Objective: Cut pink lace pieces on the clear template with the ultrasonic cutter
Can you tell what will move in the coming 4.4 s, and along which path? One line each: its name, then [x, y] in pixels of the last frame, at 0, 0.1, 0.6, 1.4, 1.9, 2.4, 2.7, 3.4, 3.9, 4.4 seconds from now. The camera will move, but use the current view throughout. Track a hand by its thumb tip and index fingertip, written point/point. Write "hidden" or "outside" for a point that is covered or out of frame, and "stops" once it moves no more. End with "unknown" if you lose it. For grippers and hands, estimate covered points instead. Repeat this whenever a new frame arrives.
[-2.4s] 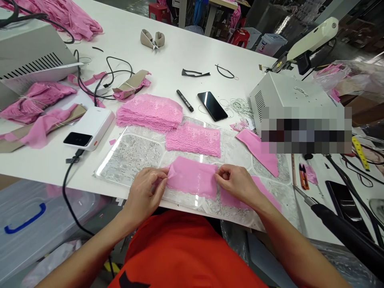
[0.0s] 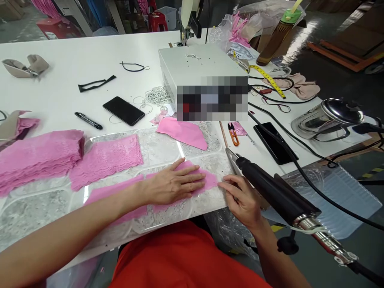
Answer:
black ultrasonic cutter: [275, 190] [275, 190] [275, 190] [278, 189] [331, 203] [315, 199] [312, 197] [333, 179] [325, 188] [324, 197]
right hand: [229, 187]/[217, 185] [229, 188]/[217, 185] [230, 188]/[217, 184] [257, 181]/[281, 166] outside/[322, 181] [357, 211]/[300, 180] [344, 207]/[296, 179] outside/[335, 156] [331, 184]/[309, 169] [314, 193]/[300, 177]

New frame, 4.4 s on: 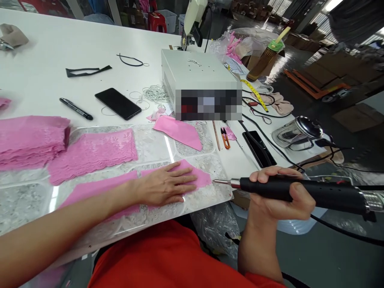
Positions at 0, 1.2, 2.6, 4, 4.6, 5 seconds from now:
black ultrasonic cutter: [300, 192] [298, 191] [295, 190] [205, 215] [195, 219] [193, 221]
left hand: [185, 200]/[197, 188] [185, 201]/[197, 188] [185, 201]/[197, 189] [134, 204]/[157, 200] [137, 205]/[158, 204] [112, 227]/[132, 213]
right hand: [293, 188]/[283, 176] [284, 186]/[275, 174] [277, 183]/[272, 175] [202, 214]/[194, 197] [189, 221]/[184, 205] [190, 223]/[185, 203]

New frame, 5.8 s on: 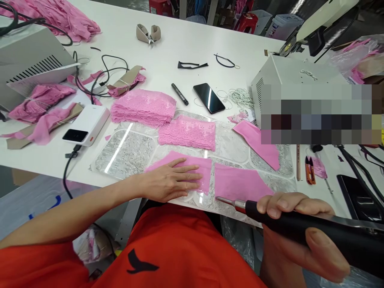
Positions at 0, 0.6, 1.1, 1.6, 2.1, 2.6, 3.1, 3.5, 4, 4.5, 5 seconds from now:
black ultrasonic cutter: [320, 233] [314, 229] [320, 230] [311, 223] [297, 222] [224, 195] [181, 182] [157, 177] [149, 174] [203, 153] [202, 147]
left hand: [186, 195]/[199, 189] [183, 192]/[196, 189] [183, 191]/[197, 188] [183, 193]/[195, 189] [173, 181]/[185, 177] [135, 171]/[157, 172] [140, 171]/[158, 171] [143, 173]/[158, 172] [142, 172]/[158, 172] [151, 174]/[163, 170] [145, 176]/[157, 173]
right hand: [312, 232]/[302, 213] [303, 229]/[293, 208] [300, 223]/[291, 205] [290, 216]/[284, 200] [290, 220]/[284, 202] [231, 196]/[228, 181] [180, 183]/[182, 167] [150, 175]/[155, 163] [143, 177]/[145, 165] [196, 149]/[193, 136] [192, 144]/[191, 135]

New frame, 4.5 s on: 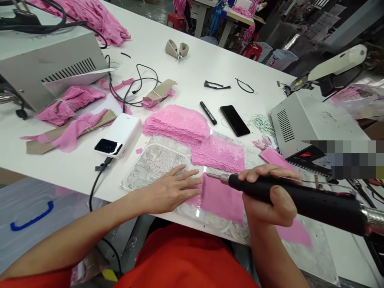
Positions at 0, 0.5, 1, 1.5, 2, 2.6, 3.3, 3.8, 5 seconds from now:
black ultrasonic cutter: [293, 198] [286, 189] [284, 199] [271, 199] [282, 196] [277, 194] [266, 198] [251, 202] [364, 222]
left hand: [189, 196]/[201, 193] [184, 198]/[195, 195] [170, 204]/[186, 200] [166, 210]/[182, 206] [166, 209]/[182, 205] [167, 210]/[182, 205] [166, 213]/[181, 207] [165, 213]/[181, 209] [197, 191]/[211, 187]
right hand: [273, 188]/[275, 176] [264, 180]/[267, 172] [267, 189]/[264, 178] [262, 193]/[258, 182] [266, 189]/[263, 176] [259, 187]/[258, 177] [254, 194]/[252, 182] [235, 197]/[234, 186] [342, 213]/[343, 200]

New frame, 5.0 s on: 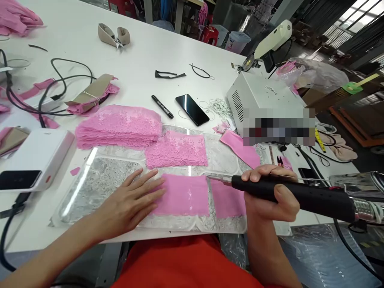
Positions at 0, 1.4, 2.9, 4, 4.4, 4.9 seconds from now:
black ultrasonic cutter: [289, 193] [299, 193] [310, 209] [315, 225] [307, 222] [280, 197]
left hand: [153, 202]/[168, 192] [203, 205]/[209, 192] [196, 225]/[208, 218] [199, 232]/[207, 223] [201, 235]/[207, 224] [158, 207]/[170, 197]
right hand: [275, 188]/[273, 176] [281, 185]/[280, 175] [292, 205]/[288, 190] [296, 221]/[290, 207] [290, 221]/[283, 208] [259, 186]/[257, 177]

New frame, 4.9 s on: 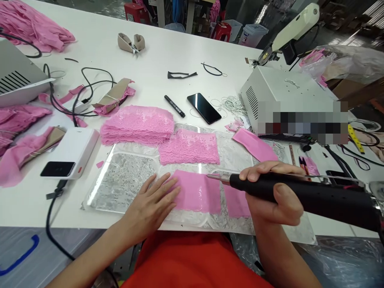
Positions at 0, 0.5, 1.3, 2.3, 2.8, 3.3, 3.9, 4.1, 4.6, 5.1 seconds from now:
black ultrasonic cutter: [300, 194] [285, 187] [257, 182] [317, 185] [344, 199] [336, 192] [334, 191] [334, 191] [340, 195] [355, 212]
left hand: [170, 200]/[181, 191] [169, 200]/[179, 190] [168, 202]/[176, 193] [165, 200]/[175, 195] [232, 210]/[237, 203] [231, 208]/[235, 197] [229, 207]/[234, 197] [230, 208]/[234, 196] [230, 209]/[234, 197] [235, 229]/[238, 219]
right hand: [276, 183]/[273, 174] [262, 178]/[262, 171] [235, 172]/[236, 166] [295, 178]/[293, 165] [319, 191]/[320, 179] [313, 185]/[312, 174] [312, 183]/[311, 174] [310, 184]/[311, 174] [315, 184]/[318, 175] [329, 205]/[326, 193]

